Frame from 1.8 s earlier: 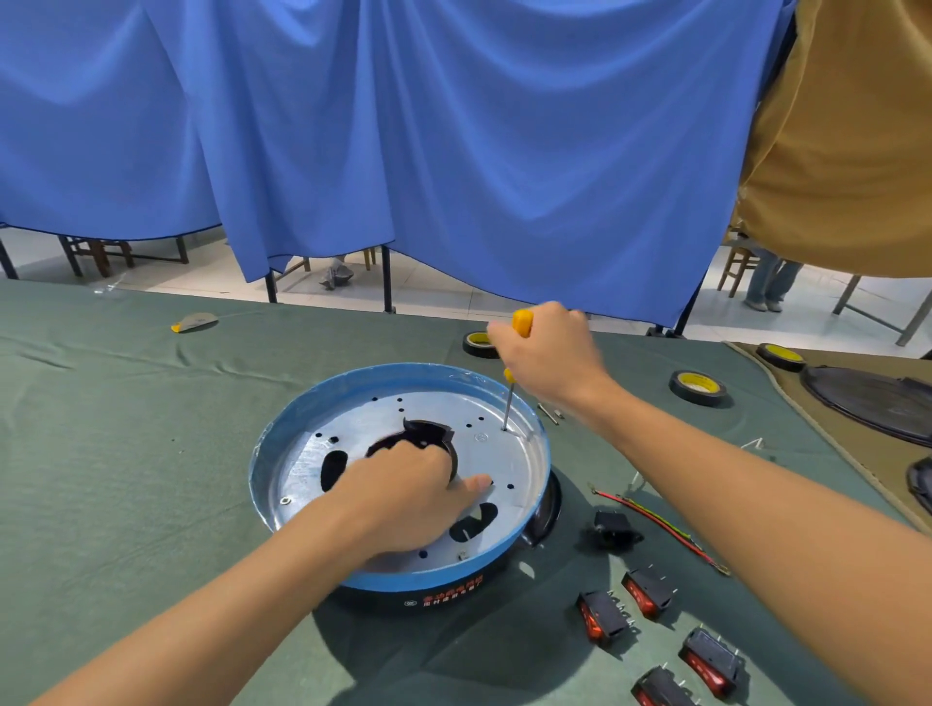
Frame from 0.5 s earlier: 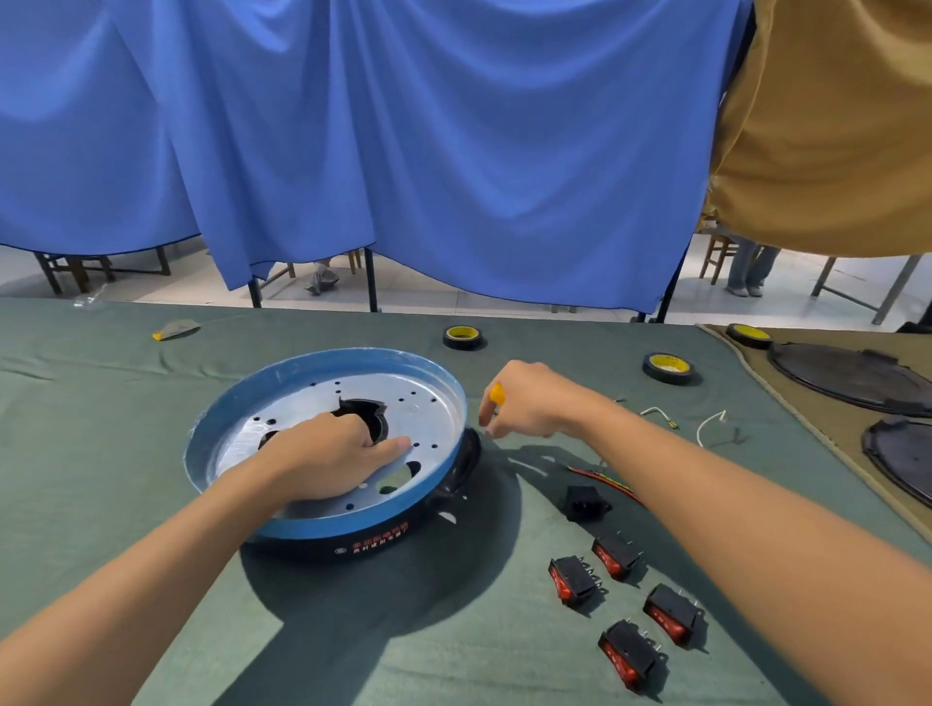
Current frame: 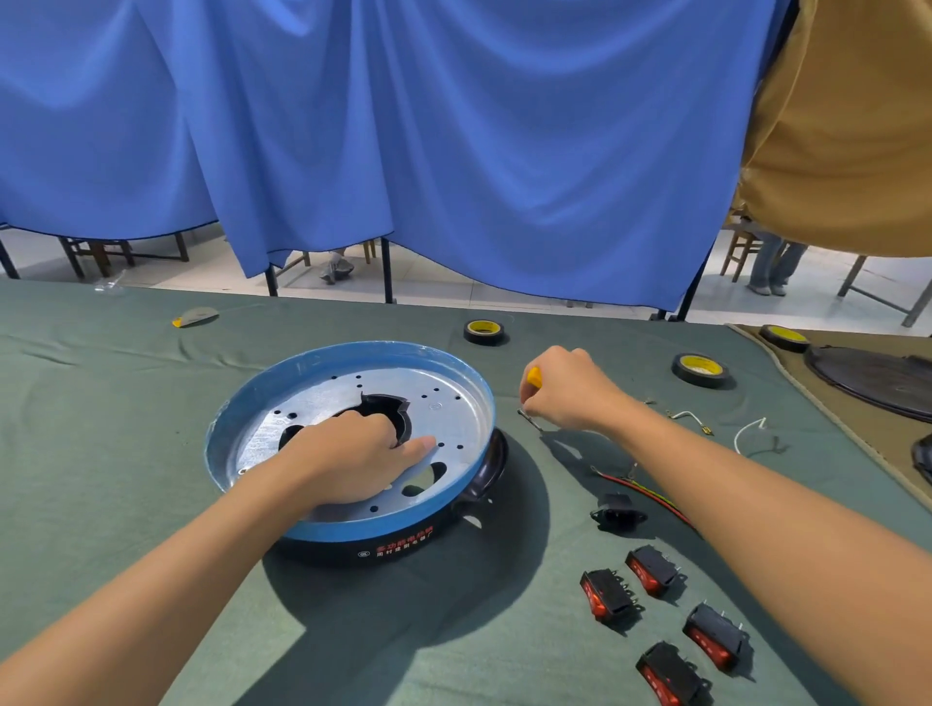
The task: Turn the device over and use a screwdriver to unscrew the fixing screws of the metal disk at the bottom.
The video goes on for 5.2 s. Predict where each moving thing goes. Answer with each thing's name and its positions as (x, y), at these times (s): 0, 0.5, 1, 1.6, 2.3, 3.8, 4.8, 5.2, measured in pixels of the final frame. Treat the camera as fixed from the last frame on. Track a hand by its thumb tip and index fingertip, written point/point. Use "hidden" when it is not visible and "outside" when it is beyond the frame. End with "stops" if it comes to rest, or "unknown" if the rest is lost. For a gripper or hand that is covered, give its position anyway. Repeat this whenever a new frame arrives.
round blue cooker base with metal disk: (352, 441) (353, 442) (353, 441) (369, 453) (376, 496) (370, 508) stops
yellow-handled screwdriver: (534, 377) (521, 398) (553, 362) (516, 395) (503, 386) (521, 366) (517, 366) (521, 374)
left hand: (433, 434)/(367, 470) (434, 435)/(370, 474) (433, 430)/(376, 470) (443, 431)/(397, 451) (443, 439)/(415, 471) (474, 475)/(508, 439) stops
right hand: (530, 405)/(524, 408) (523, 418)/(519, 413) (526, 370)/(545, 395) (502, 434)/(522, 428) (513, 409)/(520, 414) (506, 316)/(498, 319) (492, 331)/(505, 311) (495, 324)/(524, 329)

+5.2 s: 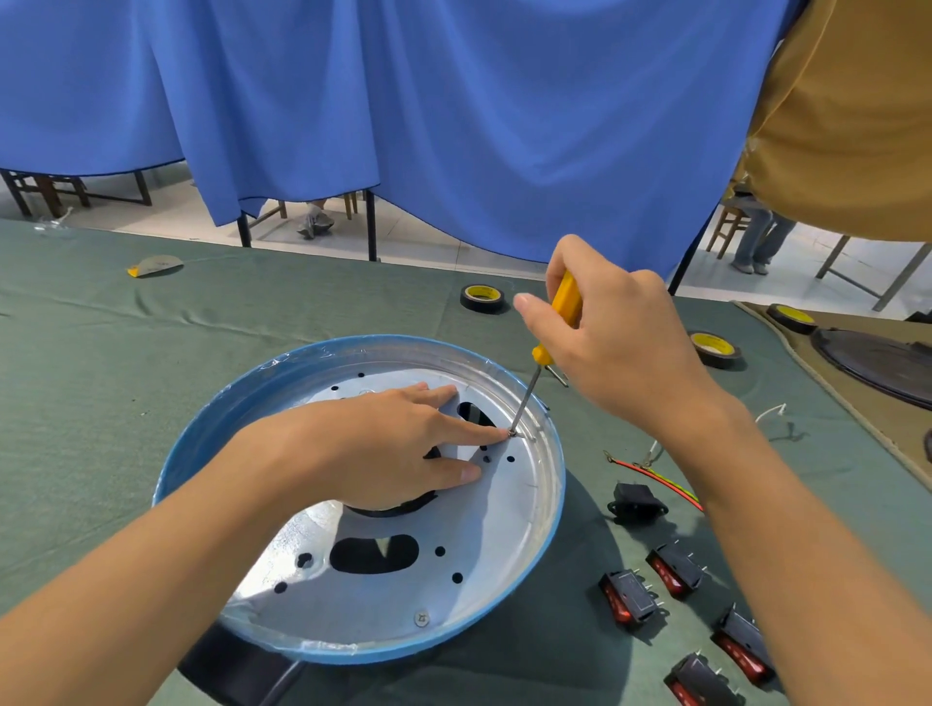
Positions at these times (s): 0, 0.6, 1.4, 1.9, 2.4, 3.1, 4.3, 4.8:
yellow-handled screwdriver: (545, 349) (529, 348) (551, 352) (533, 350) (546, 351) (543, 352) (535, 352) (553, 372)
right hand: (517, 289)/(550, 297) (499, 297)/(530, 296) (538, 322)/(556, 308) (509, 310)/(525, 291) (513, 281)/(575, 315) (509, 295)/(550, 316) (500, 291)/(538, 306) (540, 354)/(597, 369)

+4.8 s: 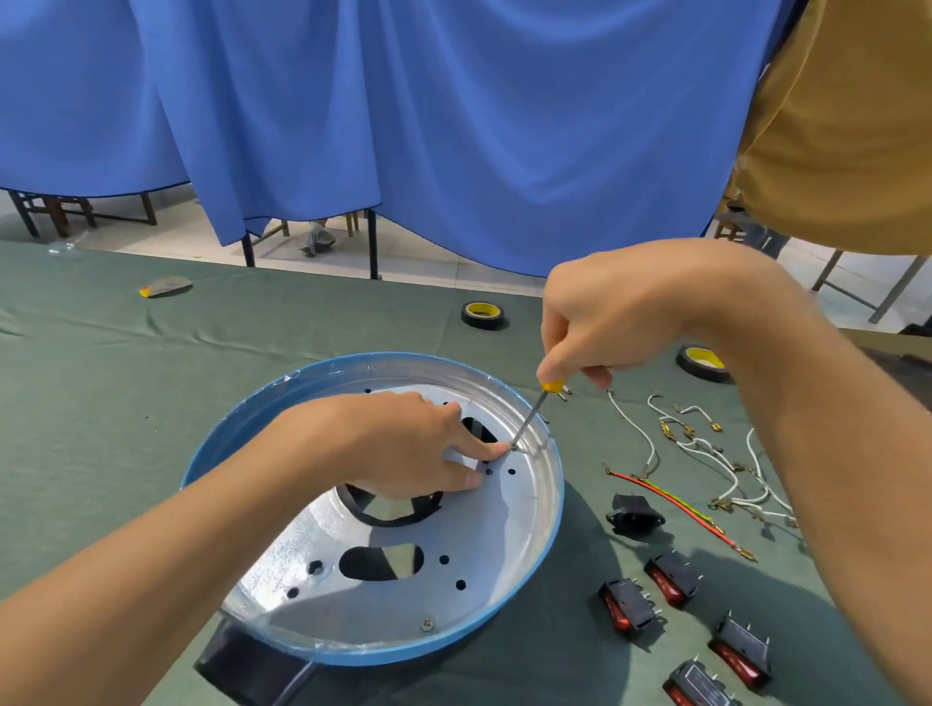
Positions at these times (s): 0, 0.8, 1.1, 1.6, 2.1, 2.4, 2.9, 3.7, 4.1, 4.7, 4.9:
yellow-handled screwdriver: (550, 387) (532, 395) (544, 376) (547, 371) (525, 402) (530, 372) (522, 358) (532, 363) stops
left hand: (485, 467)/(518, 445) (495, 452)/(517, 454) (494, 454)/(514, 456) (496, 453)/(518, 458) (495, 453)/(516, 459) (493, 453)/(515, 457) (501, 439)/(518, 450) (506, 452)/(495, 451) (508, 455)/(505, 450) (508, 457)/(510, 455) (509, 454)/(513, 451)
right hand: (538, 371)/(592, 384) (510, 387)/(560, 379) (514, 377)/(565, 380) (497, 367)/(571, 373) (498, 382)/(548, 348) (526, 396)/(522, 401) (513, 382)/(510, 359) (500, 343)/(524, 341) (489, 329)/(552, 335) (471, 323)/(530, 338) (493, 337)/(536, 347)

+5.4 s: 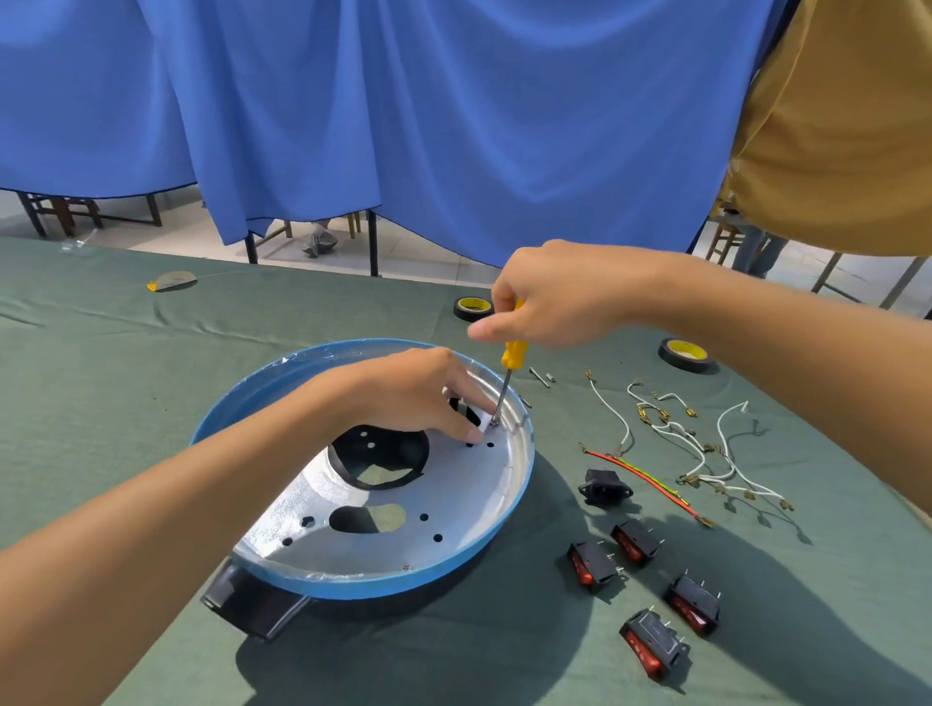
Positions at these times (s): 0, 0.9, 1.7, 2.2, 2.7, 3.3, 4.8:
left hand: (488, 434)/(511, 420) (489, 429)/(502, 418) (497, 424)/(501, 421) (508, 420)/(503, 413) (508, 403)/(508, 395) stops
right hand: (467, 328)/(516, 331) (479, 356)/(520, 352) (500, 372)/(523, 366) (507, 364)/(532, 349) (507, 366)/(527, 353) (466, 337)/(519, 333) (484, 353)/(507, 337)

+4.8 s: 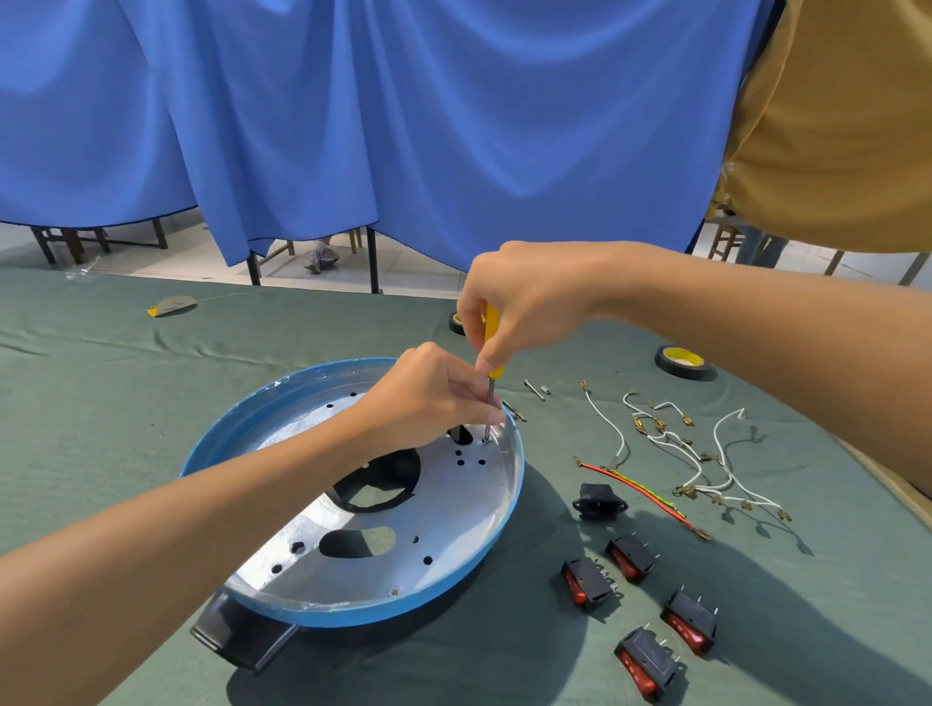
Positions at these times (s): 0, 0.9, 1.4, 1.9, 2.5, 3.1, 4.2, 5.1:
right hand: (471, 371)/(493, 354) (465, 348)/(466, 332) (467, 357)/(468, 337) (445, 350)/(479, 336) (460, 337)/(478, 334) (463, 333)/(479, 338) (471, 351)/(472, 339) (464, 347)/(465, 335)

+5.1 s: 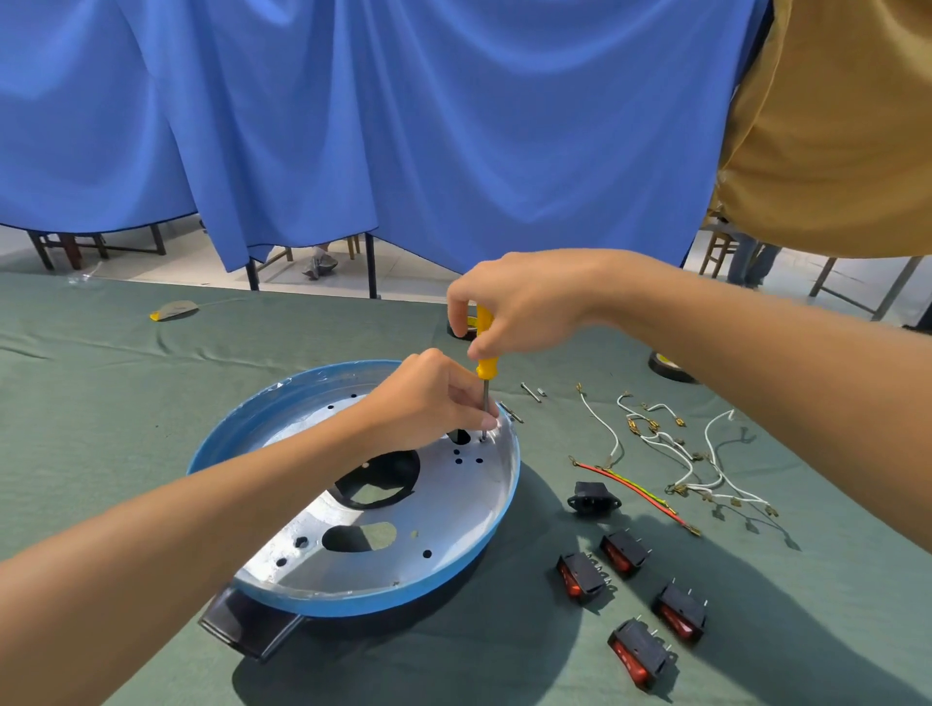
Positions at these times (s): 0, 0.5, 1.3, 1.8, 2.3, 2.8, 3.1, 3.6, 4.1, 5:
yellow-handled screwdriver: (485, 364) (483, 363) (489, 368) (501, 365) (503, 367) (489, 381) (485, 368) (488, 375) (486, 366) (507, 371)
left hand: (497, 422)/(492, 421) (498, 421)/(479, 425) (485, 440)/(494, 438) (486, 431)/(485, 431) (485, 447)/(492, 435) (486, 447)/(490, 437) (485, 445)/(492, 436) (487, 443)/(456, 413) (485, 438)/(435, 394) (489, 437)/(435, 400)
right hand: (462, 349)/(463, 337) (447, 349)/(477, 338) (466, 361)/(474, 354) (478, 358)/(493, 358) (480, 358)/(498, 362) (476, 367)/(517, 358) (477, 366)/(512, 359) (452, 357)/(498, 352) (441, 346)/(507, 361) (474, 353)/(522, 362)

